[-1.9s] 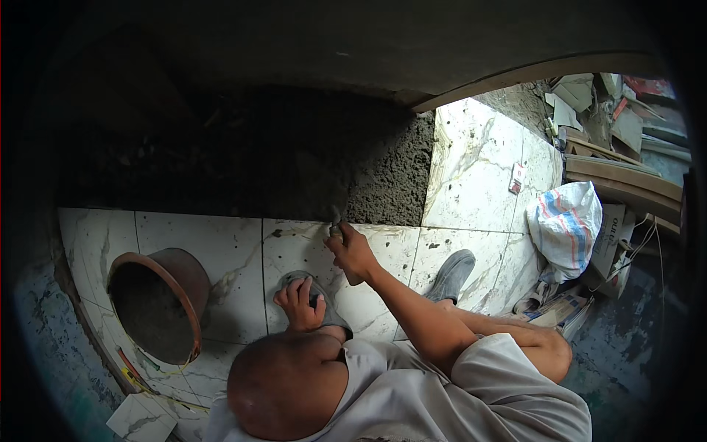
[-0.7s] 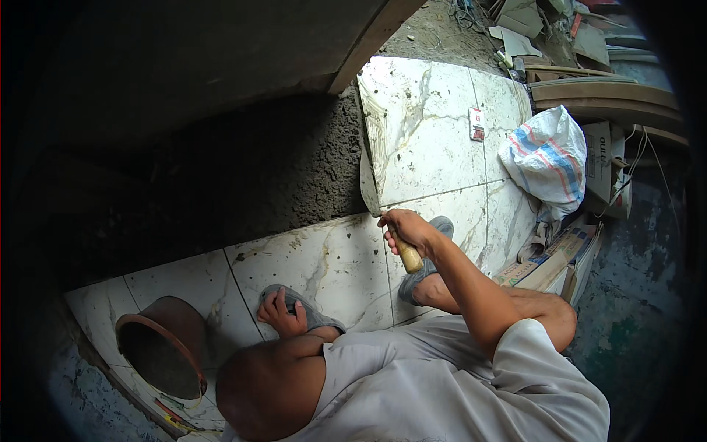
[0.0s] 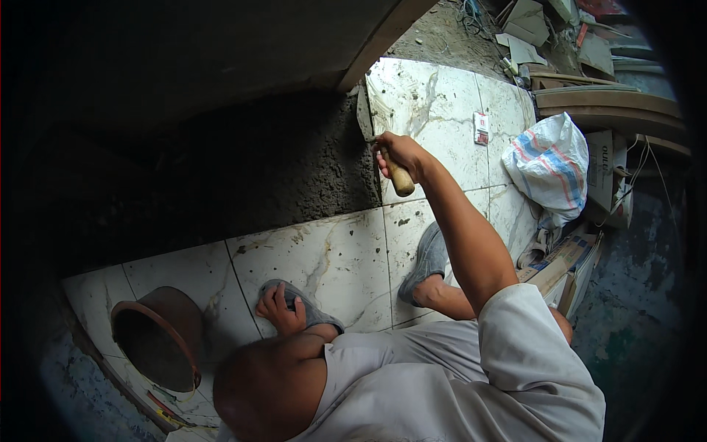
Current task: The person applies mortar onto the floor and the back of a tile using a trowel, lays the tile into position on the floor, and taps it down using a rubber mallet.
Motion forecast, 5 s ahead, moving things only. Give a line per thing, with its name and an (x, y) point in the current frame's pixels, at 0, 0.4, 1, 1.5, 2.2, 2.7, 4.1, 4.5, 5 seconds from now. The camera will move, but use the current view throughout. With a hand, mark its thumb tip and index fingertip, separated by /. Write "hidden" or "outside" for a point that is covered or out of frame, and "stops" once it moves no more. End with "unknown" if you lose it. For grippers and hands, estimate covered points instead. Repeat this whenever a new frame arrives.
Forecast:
steel trowel with wooden handle: (369, 130) (382, 234) (355, 196) (393, 169) (172, 284) (109, 332) outside outside outside
left hand: (297, 299)/(282, 285) (297, 300)/(281, 285) (299, 299)/(284, 284) (286, 301)/(268, 293) (185, 348)/(190, 340) outside/(260, 436) outside outside outside
right hand: (379, 139)/(375, 152) (395, 248)/(390, 259) (394, 201)/(395, 196) (445, 182)/(442, 171) (182, 272)/(201, 252) (105, 335)/(102, 310) outside outside outside

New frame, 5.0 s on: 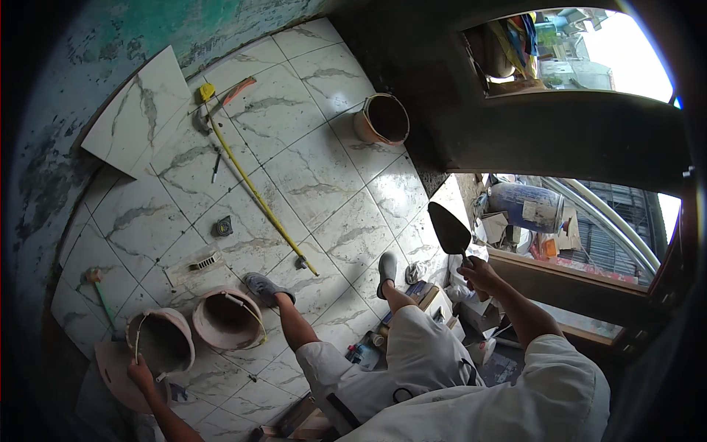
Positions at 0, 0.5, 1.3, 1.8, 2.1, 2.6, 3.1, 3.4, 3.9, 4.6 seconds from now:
steel trowel with wooden handle: (452, 234) (465, 258) (487, 198) (475, 143) (453, 94) (448, 97) (446, 102) (473, 93) (499, 63) (401, 72)
pale mortar bucket with white handle grip: (161, 341) (126, 267) (364, 151) (363, 167) stops
notched tile with brown ribbed back: (432, 87) (432, 87) (432, 87) (432, 87) (431, 83) (425, 85) (429, 93) (443, 82) (454, 71) (368, 115)
left hand: (137, 353)/(139, 362) (145, 306)/(134, 314) (377, 171)/(366, 173) (369, 204)/(353, 193) (413, 131)/(400, 129) (421, 73)/(418, 61) (419, 72)/(422, 70) (443, 62)/(440, 57) (481, 44)/(460, 30) (377, 67)/(360, 74)
right hand: (458, 270)/(464, 271) (466, 285)/(468, 285) (489, 216)/(490, 220) (477, 163)/(478, 157) (451, 101)/(454, 95) (445, 98)/(449, 97) (446, 111)/(450, 107) (468, 103)/(470, 100) (491, 89)/(493, 87) (408, 94)/(406, 88)

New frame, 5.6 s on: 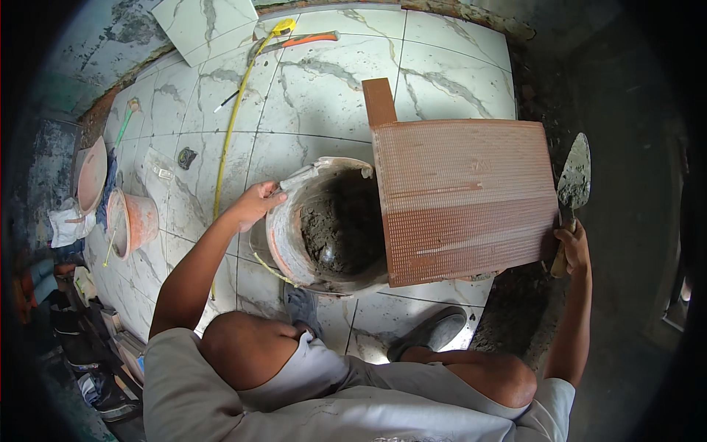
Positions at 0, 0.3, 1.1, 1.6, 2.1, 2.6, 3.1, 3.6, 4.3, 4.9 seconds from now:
steel trowel with wooden handle: (573, 186) (577, 189) (321, 150) (340, 157) (352, 221) (318, 206) (297, 210) (278, 221) (482, 227) (513, 237)
pale mortar bucket with white handle grip: (329, 227) (303, 218) (278, 213) (290, 211) (284, 214) (285, 213) (283, 217) (285, 214) (272, 204) (272, 204)
notched tile with brown ribbed back: (464, 199) (481, 194) (451, 191) (451, 191) (451, 191) (451, 191) (451, 191) (451, 191) (451, 191) (472, 196)
left hand: (290, 197)/(291, 192) (255, 198)/(260, 197) (244, 191)/(244, 195) (261, 178)/(259, 181) (255, 185)/(251, 187) (255, 194)/(245, 196) (250, 198)/(252, 189) (241, 189)/(240, 193) (225, 162)/(220, 162) (381, 178)/(375, 188)
right hand: (558, 233)/(560, 220) (560, 235)/(564, 219) (386, 171)/(381, 148) (375, 179)/(381, 163) (374, 248)/(389, 241) (325, 228)/(341, 234) (299, 227)/(309, 243) (288, 247)/(303, 258) (498, 298)/(515, 290) (527, 306)/(541, 304)

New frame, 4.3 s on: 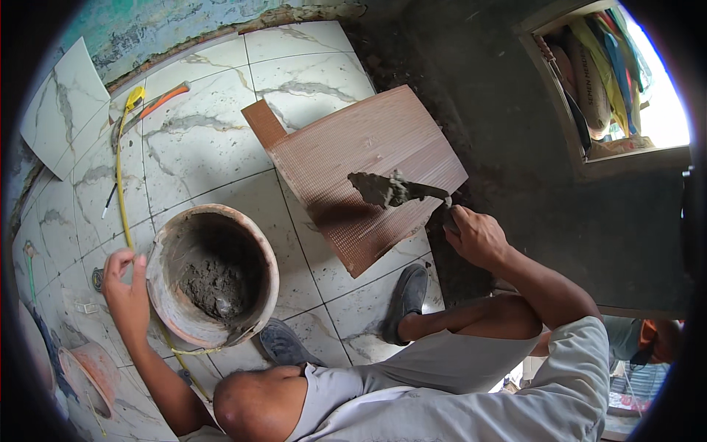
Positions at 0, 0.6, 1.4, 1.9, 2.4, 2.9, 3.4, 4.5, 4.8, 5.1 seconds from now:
steel trowel with wooden handle: (400, 190) (430, 183) (414, 116) (428, 135) (440, 164) (433, 147) (454, 182) (485, 194) (417, 199) (407, 249)
notched tile with brown ribbed back: (368, 177) (380, 171) (388, 169) (386, 169) (384, 169) (381, 170) (380, 168) (385, 173) (382, 176) (378, 178)
left hand: (151, 257)/(145, 260) (295, 198)/(290, 210) (303, 206)/(296, 216) (303, 206)/(298, 215) (307, 203)/(301, 214) (302, 203)/(298, 213) (300, 200)/(298, 209) (309, 200)/(304, 211) (303, 202)/(307, 208) (302, 202)/(311, 207)
right hand: (447, 234)/(455, 220) (473, 224)/(482, 217) (441, 126)/(446, 134) (462, 157)/(466, 159) (462, 184)/(467, 190) (456, 169)/(463, 179) (473, 203)/(474, 216) (495, 216)/(496, 224) (451, 216)/(458, 229) (441, 264)/(451, 269)

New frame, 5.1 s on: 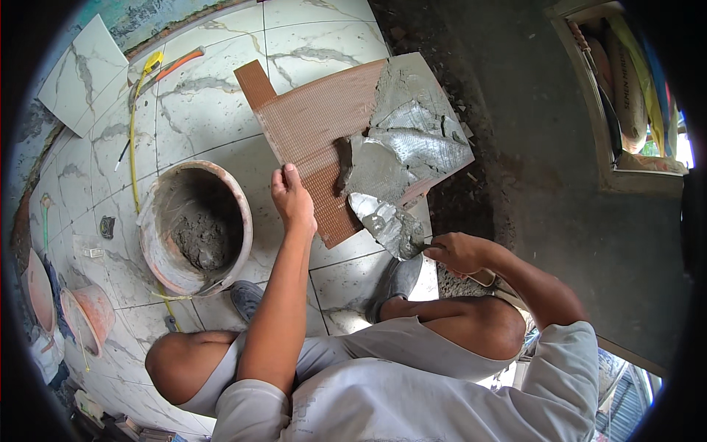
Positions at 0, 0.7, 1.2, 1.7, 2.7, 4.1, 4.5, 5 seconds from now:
steel trowel with wooden handle: (392, 228) (376, 249) (346, 271) (347, 236) (373, 139) (441, 151) (456, 149) (460, 162)
notched tile with brown ribbed back: (362, 146) (361, 147) (361, 145) (370, 163) (366, 156) (371, 149) stops
left hand: (286, 164)/(297, 170) (266, 130)/(285, 137) (280, 130)/(294, 150) (283, 162)/(326, 183) (261, 142)/(300, 151) (265, 145)/(298, 152) (265, 145)/(297, 153) (264, 146)/(293, 154)
right hand: (426, 251)/(440, 258) (416, 264)/(429, 272) (388, 285)/(406, 289) (379, 269)/(395, 286) (412, 156)/(427, 154) (462, 132)/(473, 148) (482, 167)/(490, 189) (478, 191)/(480, 210)

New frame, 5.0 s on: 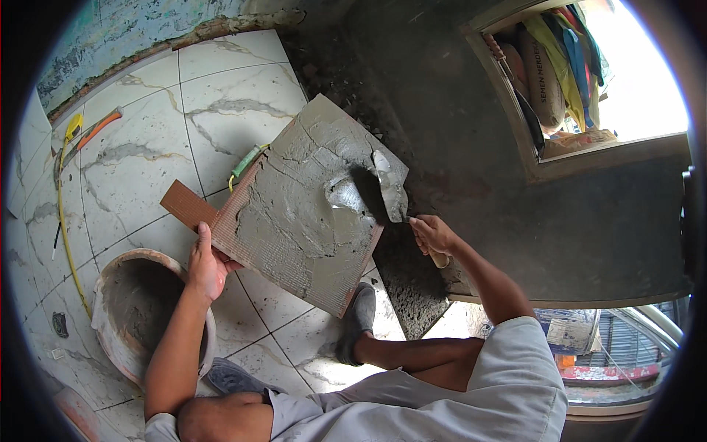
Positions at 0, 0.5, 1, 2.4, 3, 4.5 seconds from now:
steel trowel with wooden handle: (392, 193) (427, 186) (416, 179) (290, 273) (256, 270) (248, 215)
notched tile with brown ribbed back: (309, 206) (313, 204) (310, 209) (319, 220) (310, 216) (295, 212)
left hand: (202, 221)/(230, 221) (200, 221)/(226, 221) (200, 220)/(226, 221) (220, 241)/(249, 237) (169, 213)/(203, 206) (155, 217)/(197, 210)
right hand: (415, 217)/(420, 233) (441, 209)/(444, 218) (435, 200)/(444, 217) (322, 310)/(333, 325) (286, 318)/(304, 321) (296, 245)/(315, 242)

